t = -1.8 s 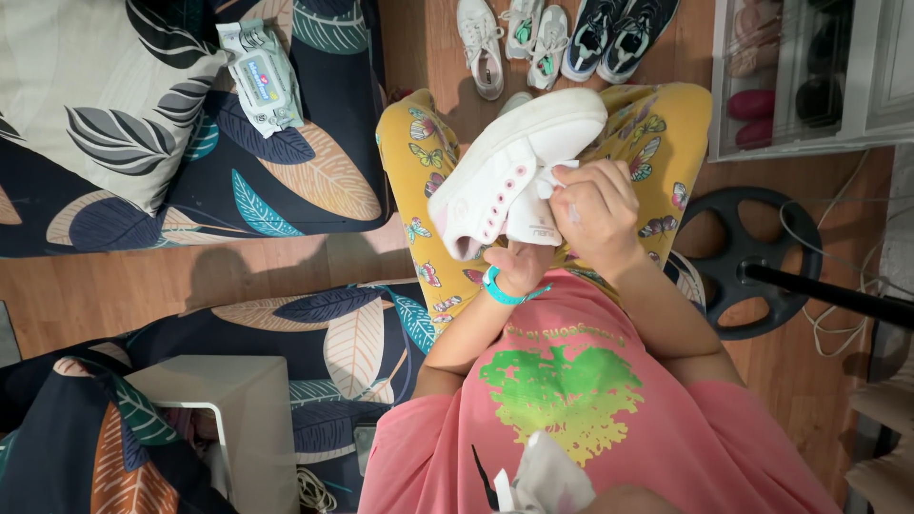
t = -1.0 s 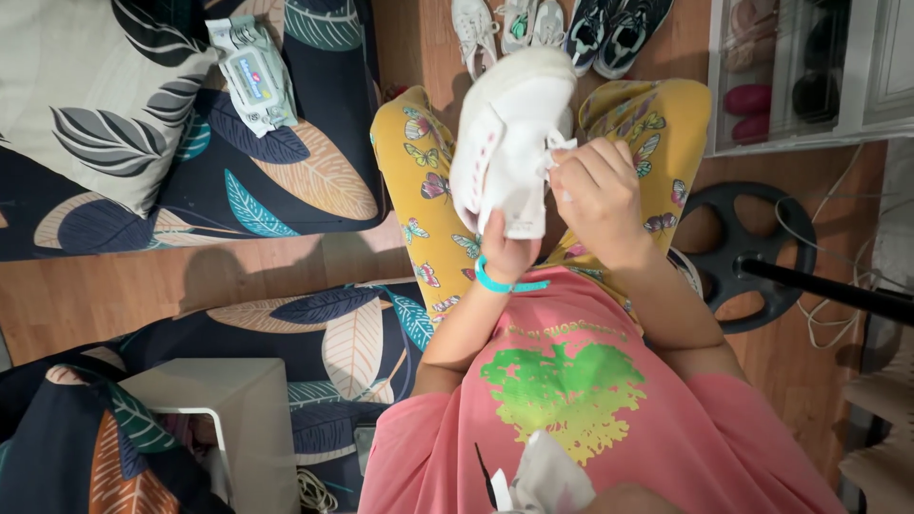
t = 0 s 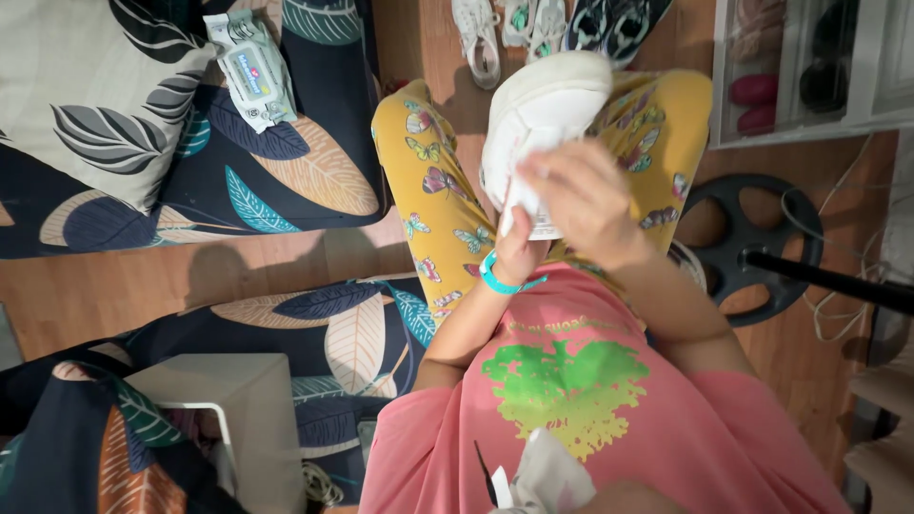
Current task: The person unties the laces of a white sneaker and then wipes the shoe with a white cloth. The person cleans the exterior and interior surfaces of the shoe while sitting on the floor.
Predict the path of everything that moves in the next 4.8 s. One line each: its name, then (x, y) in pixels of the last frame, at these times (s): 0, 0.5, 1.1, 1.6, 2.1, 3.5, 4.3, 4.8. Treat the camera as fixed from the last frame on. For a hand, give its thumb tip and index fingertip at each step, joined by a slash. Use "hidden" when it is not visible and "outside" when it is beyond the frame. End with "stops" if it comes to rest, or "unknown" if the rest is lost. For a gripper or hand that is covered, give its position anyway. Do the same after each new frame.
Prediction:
white sneaker with pink trim: (536, 128) (546, 132) (534, 149) (539, 146) (558, 153) (496, 138) (510, 188) (515, 216)
white cleaning wipe: (521, 186) (565, 133) (542, 216) (553, 209) (573, 143) (552, 191) (554, 182) (563, 145)
left hand: (515, 213)/(543, 166) (513, 214)/(548, 170) (465, 186)/(521, 153) (478, 185)/(530, 159) (504, 190)/(551, 165) (452, 165)/(481, 128) (546, 235)/(564, 203) (565, 246)/(570, 240)
right hand: (544, 192)/(529, 169) (562, 166)/(555, 148) (559, 211)/(540, 199) (564, 212)/(551, 197) (579, 183)/(567, 163) (555, 178)/(557, 149) (571, 189)/(562, 170) (563, 162)/(555, 157)

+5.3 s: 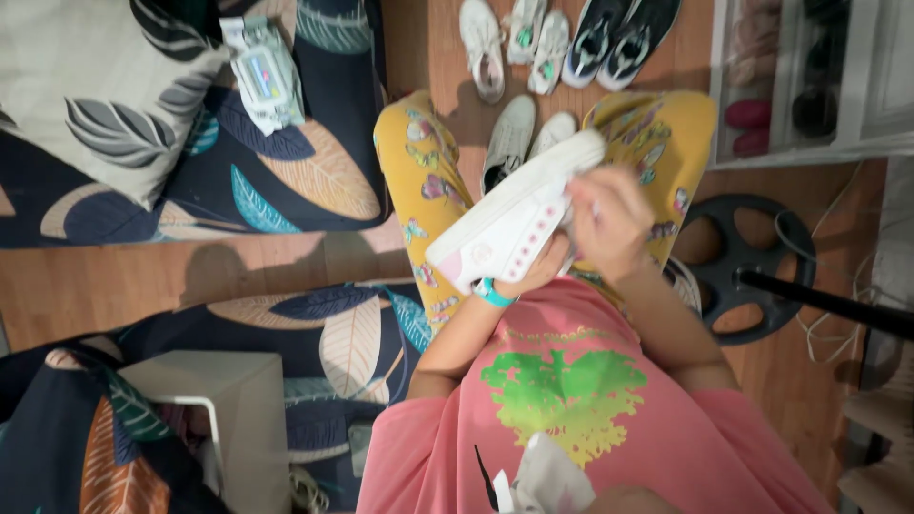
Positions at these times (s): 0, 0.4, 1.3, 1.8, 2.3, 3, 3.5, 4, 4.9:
white sneaker with pink trim: (514, 211) (517, 195) (520, 164) (510, 149) (543, 154) (548, 128) (540, 124) (549, 141) (554, 139)
white cleaning wipe: (574, 197) (610, 142) (544, 183) (599, 156) (564, 209) (600, 169) (603, 92) (577, 153) (542, 193)
left hand: (556, 232)/(560, 218) (556, 230)/(558, 228) (521, 221)/(554, 178) (483, 178)/(508, 142) (464, 147)/(518, 129) (522, 191)/(492, 150) (510, 194)/(482, 159) (506, 198)/(489, 167) (502, 199)/(508, 179)
right hand: (576, 177)/(575, 170) (595, 146)/(596, 139) (565, 199)/(551, 186) (601, 157)/(597, 145) (549, 201)/(543, 164) (593, 146)/(595, 141) (574, 147)/(566, 128) (565, 176)/(559, 173) (555, 209)/(544, 191)

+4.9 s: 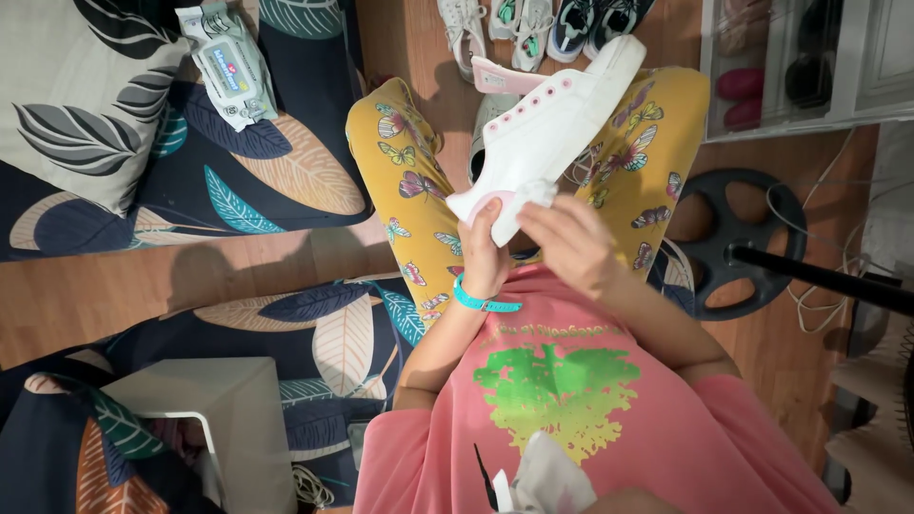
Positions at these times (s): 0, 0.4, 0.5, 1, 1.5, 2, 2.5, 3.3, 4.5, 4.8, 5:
white sneaker with pink trim: (547, 136) (555, 137) (554, 138) (554, 146) (570, 140) (542, 145) (543, 161) (536, 165) (537, 182) (536, 182) (562, 173)
white cleaning wipe: (536, 196) (537, 194) (548, 181) (612, 107) (546, 180) (589, 150) (629, 105) hidden (544, 180) (547, 182) (537, 191)
left hand: (494, 200)/(501, 178) (522, 212)/(494, 166) (521, 213)/(492, 167) (530, 223)/(490, 178) (534, 225)/(495, 183) (506, 221)/(468, 181) (508, 224)/(473, 183) (492, 218)/(469, 174) (494, 221)/(486, 175) (493, 217)/(481, 168) (496, 197)/(488, 172)
right hand: (549, 212)/(537, 195) (566, 188)/(550, 176) (554, 192)/(539, 182) (590, 151)/(584, 137) (582, 171)/(567, 156) (600, 161)/(586, 143) (629, 149)/(612, 122) (576, 178)/(562, 163) (558, 224)/(540, 205) (562, 216)/(540, 200) (544, 224)/(526, 210)

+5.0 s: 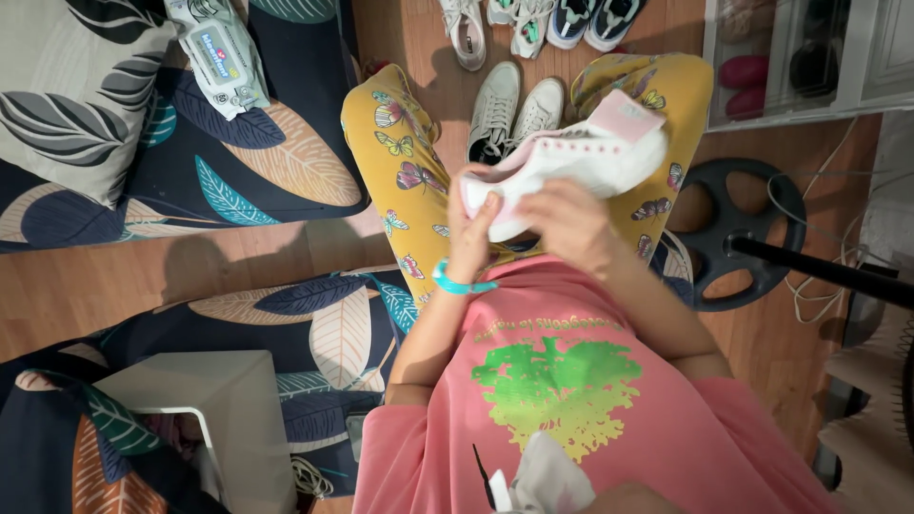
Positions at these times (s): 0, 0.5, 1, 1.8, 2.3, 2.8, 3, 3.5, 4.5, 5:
white sneaker with pink trim: (560, 168) (546, 128) (543, 136) (550, 145) (556, 153) (518, 148) (500, 174) (519, 119) (528, 191) (532, 189)
white cleaning wipe: (536, 186) (512, 209) (586, 128) (596, 113) (547, 194) (582, 181) (586, 195) (561, 171) (533, 228) (531, 267)
left hand: (494, 193)/(485, 167) (468, 197)/(474, 177) (471, 200)/(474, 181) (507, 240)/(488, 215) (513, 265)/(491, 233) (496, 179)/(503, 189) (511, 178)/(517, 189) (544, 234)/(543, 222) (466, 228)/(492, 246) (487, 256)/(517, 257)
right hand: (542, 220)/(524, 207) (533, 215)/(517, 208) (580, 162)/(565, 149) (594, 149)/(580, 136) (572, 197)/(558, 186) (598, 178)/(602, 170) (595, 191)/(604, 177) (570, 195)/(557, 180) (545, 253)/(527, 256) (554, 287)/(540, 279)

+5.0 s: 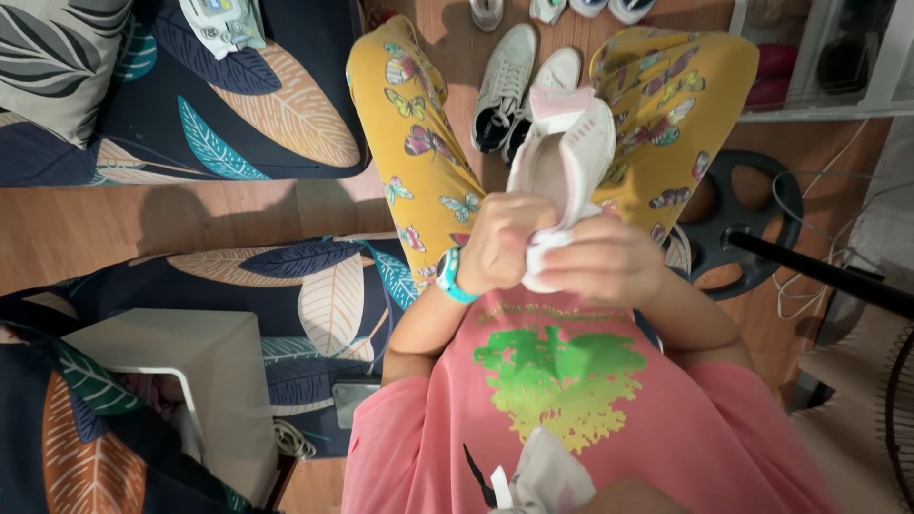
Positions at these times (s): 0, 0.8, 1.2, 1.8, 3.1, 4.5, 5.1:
white sneaker with pink trim: (561, 171) (560, 169) (559, 176) (549, 155) (563, 185) (532, 117) (576, 143)
white cleaning wipe: (547, 254) (542, 254) (552, 248) (530, 268) hidden (621, 148) (579, 173)
left hand: (509, 241)/(533, 242) (507, 237)/(540, 234) (488, 241)/(534, 234) (475, 234)/(530, 228) (410, 208)/(451, 236) (501, 116)/(515, 126) (550, 178)/(569, 158)
right hand: (570, 277)/(556, 268) (563, 279)/(552, 269) (562, 267)/(559, 267) (549, 295)/(541, 291) (550, 256)/(539, 245) (631, 144)/(644, 153) (575, 189)/(571, 172)

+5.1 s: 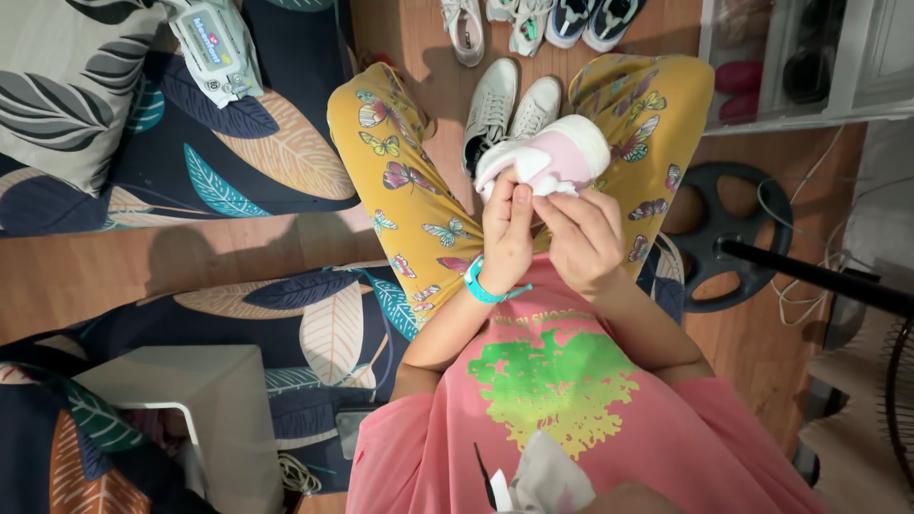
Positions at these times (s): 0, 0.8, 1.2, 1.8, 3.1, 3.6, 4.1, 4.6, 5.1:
white sneaker with pink trim: (550, 157) (533, 164) (524, 160) (522, 160) (547, 165) (559, 159) (555, 169) (525, 157) (503, 173)
white cleaning wipe: (551, 186) (538, 174) (548, 185) (582, 144) (547, 174) (552, 190) (575, 180) (551, 202) (521, 215)
left hand: (528, 192)/(545, 171) (544, 201)/(545, 177) (542, 198)/(543, 179) (549, 195)/(553, 180) (524, 220)/(545, 163) (516, 258)/(531, 166) (512, 265)/(525, 168) (519, 215)/(501, 157) (478, 196)/(529, 186)
right hand: (550, 201)/(543, 186) (549, 183)/(543, 169) (565, 188)/(552, 178) (585, 171)/(572, 160) (562, 197)/(548, 180) (556, 203)/(547, 195) (563, 195)/(556, 187) (547, 202)/(540, 199) (533, 204)/(532, 201)

